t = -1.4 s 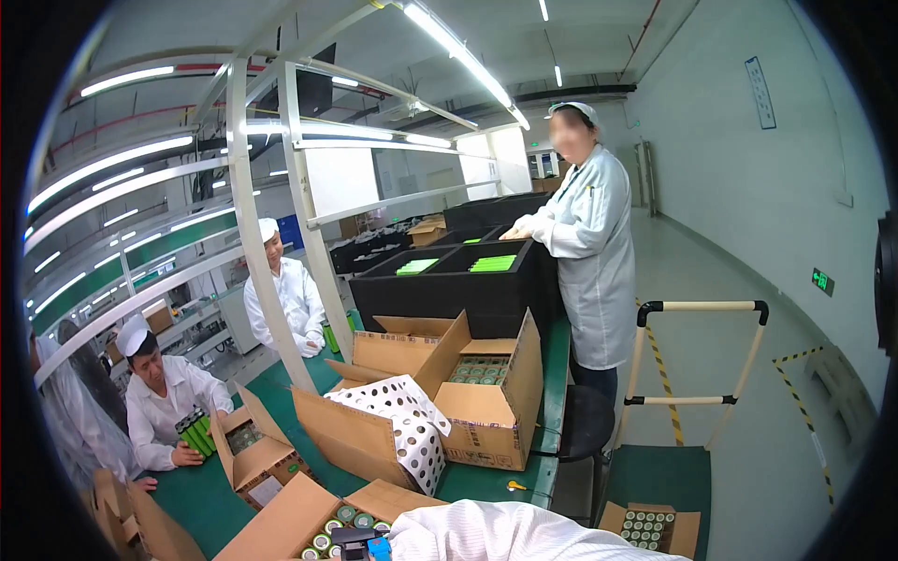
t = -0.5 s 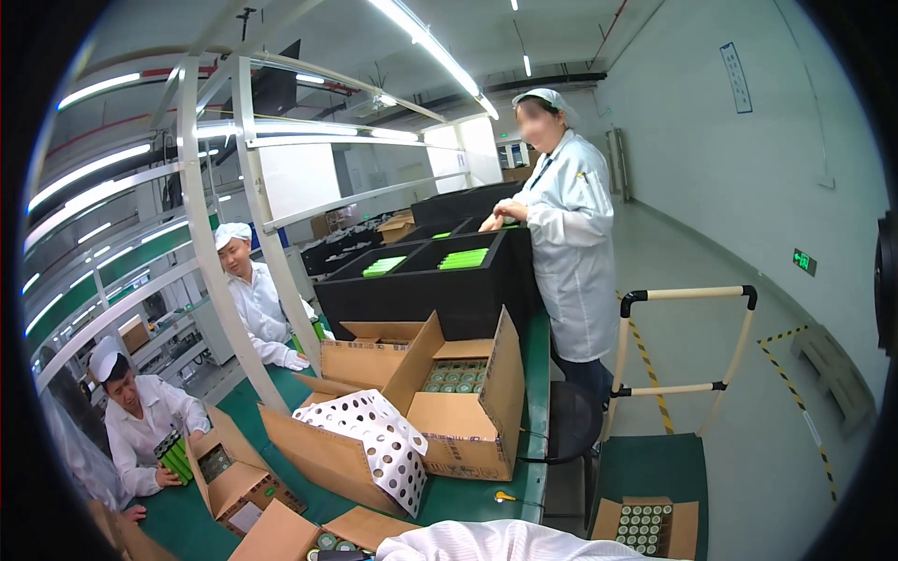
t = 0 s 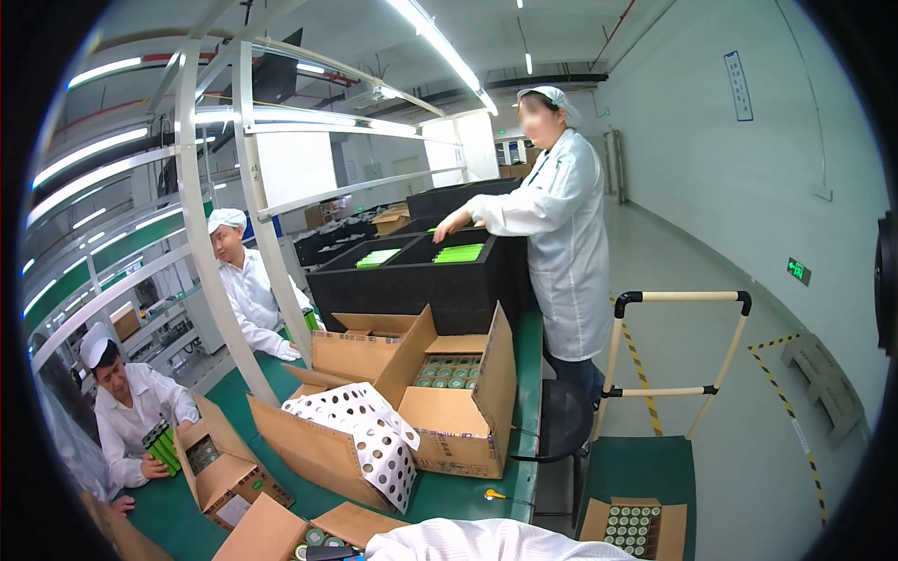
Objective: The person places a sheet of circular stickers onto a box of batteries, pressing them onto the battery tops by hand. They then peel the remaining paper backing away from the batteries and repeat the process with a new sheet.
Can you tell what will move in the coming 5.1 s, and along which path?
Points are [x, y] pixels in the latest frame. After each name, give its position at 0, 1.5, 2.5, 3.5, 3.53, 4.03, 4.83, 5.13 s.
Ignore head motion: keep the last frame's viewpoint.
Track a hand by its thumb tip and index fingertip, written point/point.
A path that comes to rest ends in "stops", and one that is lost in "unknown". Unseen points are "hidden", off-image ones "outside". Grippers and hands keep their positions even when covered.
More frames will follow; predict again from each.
dark green ring sticker: hidden outside outside outside outside [293, 546] [363, 554] [361, 556]
right hand: outside outside outside outside outside [298, 547]/[303, 546] [359, 544]/[368, 544] [358, 547]/[368, 545]

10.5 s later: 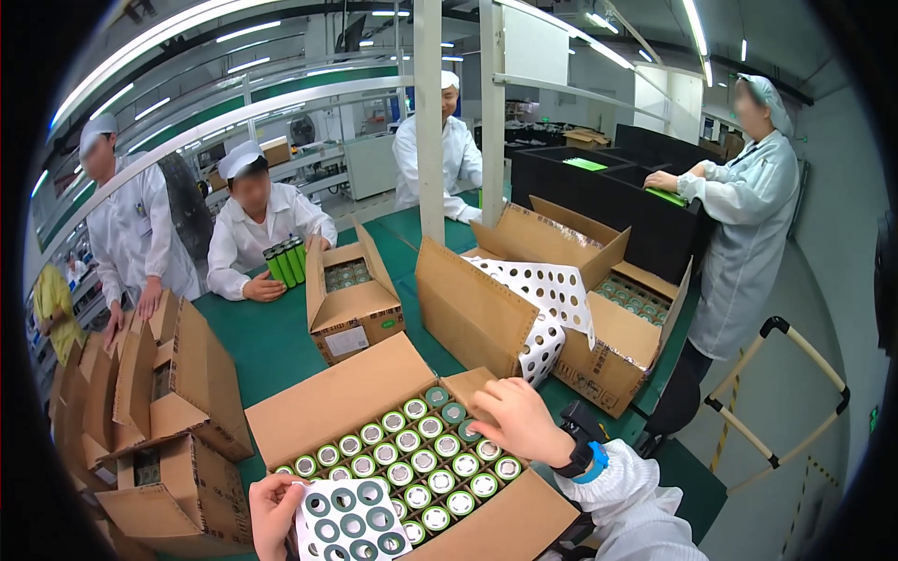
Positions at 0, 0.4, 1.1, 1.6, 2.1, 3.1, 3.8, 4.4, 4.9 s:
white sheet of green ring stickers: [351, 525] [351, 522] [350, 522] [357, 484] hidden hidden [350, 533] stops
dark green ring sticker: [369, 492] [371, 491] [370, 495] hidden hidden hidden [370, 489] [365, 480] [353, 475]
dark green ring sticker: [344, 499] [344, 498] [343, 501] hidden hidden hidden [342, 495] [340, 487] [333, 484]
right hand: [474, 427]/[479, 412] [478, 449]/[468, 438] [508, 448]/[492, 435] [477, 456]/[472, 441] [457, 462]/[455, 441] [452, 426]/[442, 401] [475, 452]/[456, 438] [369, 496]/[351, 466] [356, 477]/[354, 462]

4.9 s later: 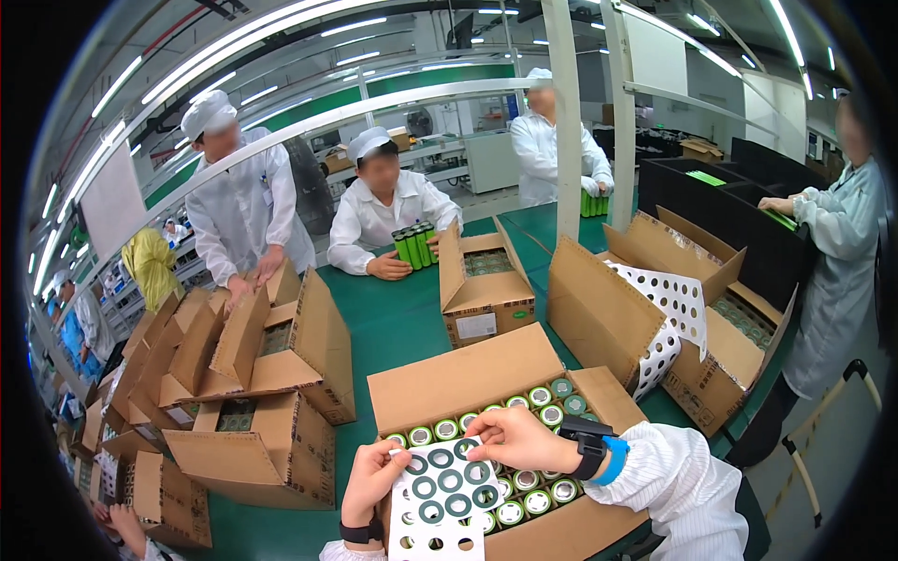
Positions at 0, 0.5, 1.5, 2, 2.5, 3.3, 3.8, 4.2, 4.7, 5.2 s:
white sheet of green ring stickers: [443, 503] [434, 488] [438, 486] [440, 485] [436, 496] [444, 513] [432, 512] [434, 505] [431, 501] [424, 503]
dark green ring sticker: [466, 450] [459, 443] [490, 423] [506, 411] [587, 421] hidden hidden hidden [588, 427] [600, 440]
dark green ring sticker: [441, 457] [429, 455] [431, 454] [431, 454] [432, 450] [438, 439] [427, 432] [427, 436] [425, 452] [414, 469]
left hand: [409, 453]/[409, 461] [401, 455]/[398, 465] [387, 455]/[390, 466] [405, 449]/[402, 461] [402, 446]/[397, 456] [408, 436]/[407, 447] [397, 428]/[399, 437] [397, 434]/[400, 442] [396, 447]/[392, 456] [384, 457]/[379, 460]
right hand: [468, 452]/[469, 439] [458, 453]/[458, 434] [448, 446]/[448, 445] [509, 418]/[511, 413] [588, 415]/[588, 418] [580, 423]/[581, 387] [571, 433]/[571, 392] [575, 430]/[574, 416] [588, 425]/[591, 425] [602, 423]/[606, 431]

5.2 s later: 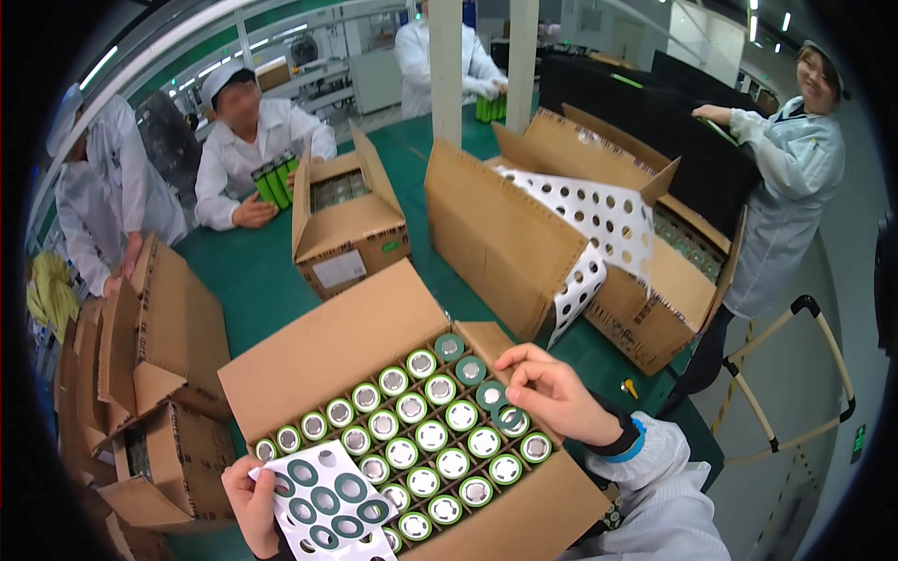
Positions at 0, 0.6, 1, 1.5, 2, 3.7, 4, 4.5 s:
white sheet of green ring stickers: [327, 511] [315, 506] [314, 505] [312, 504] [314, 508] [351, 498] stops
dark green ring sticker: [303, 473] [291, 485] [288, 486] [287, 484] [289, 488] [327, 450] stops
left hand: [265, 469]/[264, 471] [259, 476]/[263, 491] [256, 474]/[260, 489] [257, 473]/[261, 489] [258, 480]/[263, 490] [297, 452]/[305, 451] stops
right hand: [510, 395]/[517, 403] [510, 411]/[523, 419] [508, 415]/[522, 418] [509, 415]/[523, 417] [512, 421]/[527, 420] [524, 449]/[512, 425] [524, 442]/[507, 420] [534, 445]/[510, 428]

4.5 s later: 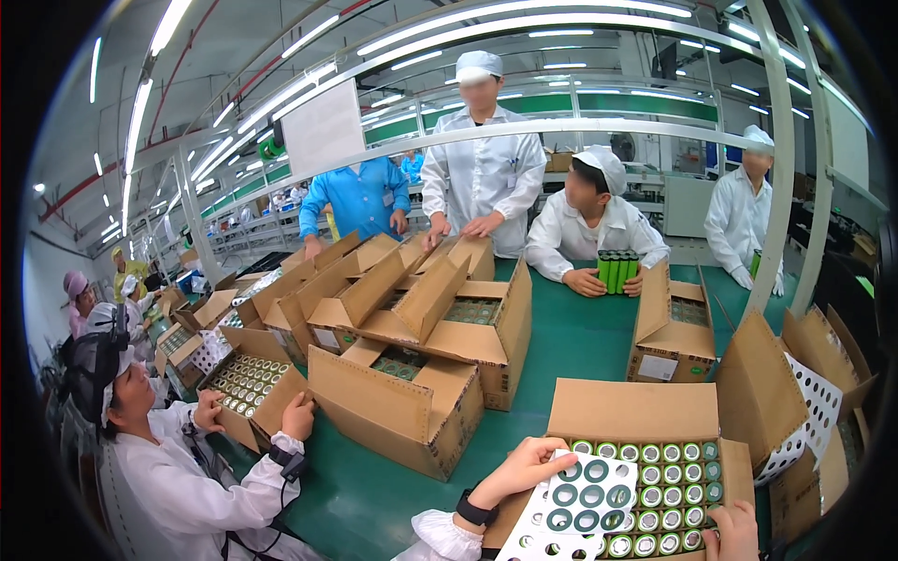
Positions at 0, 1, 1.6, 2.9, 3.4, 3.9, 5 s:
dark green ring sticker: [596, 470] [588, 470] hidden [593, 476] [598, 477] [593, 475] [637, 450]
left hand: [573, 459]/[571, 462] [562, 463]/[549, 468] [561, 456]/[556, 464] [567, 463]/[556, 472] [573, 463]/[558, 472] [557, 462]/[551, 471] [561, 455]/[547, 467]
right hand: [715, 532]/[716, 511] [588, 477]/[595, 452] [588, 472]/[590, 461] [603, 479]/[608, 473] [611, 479]/[614, 474] [599, 476]/[602, 468] [635, 451]/[641, 447]

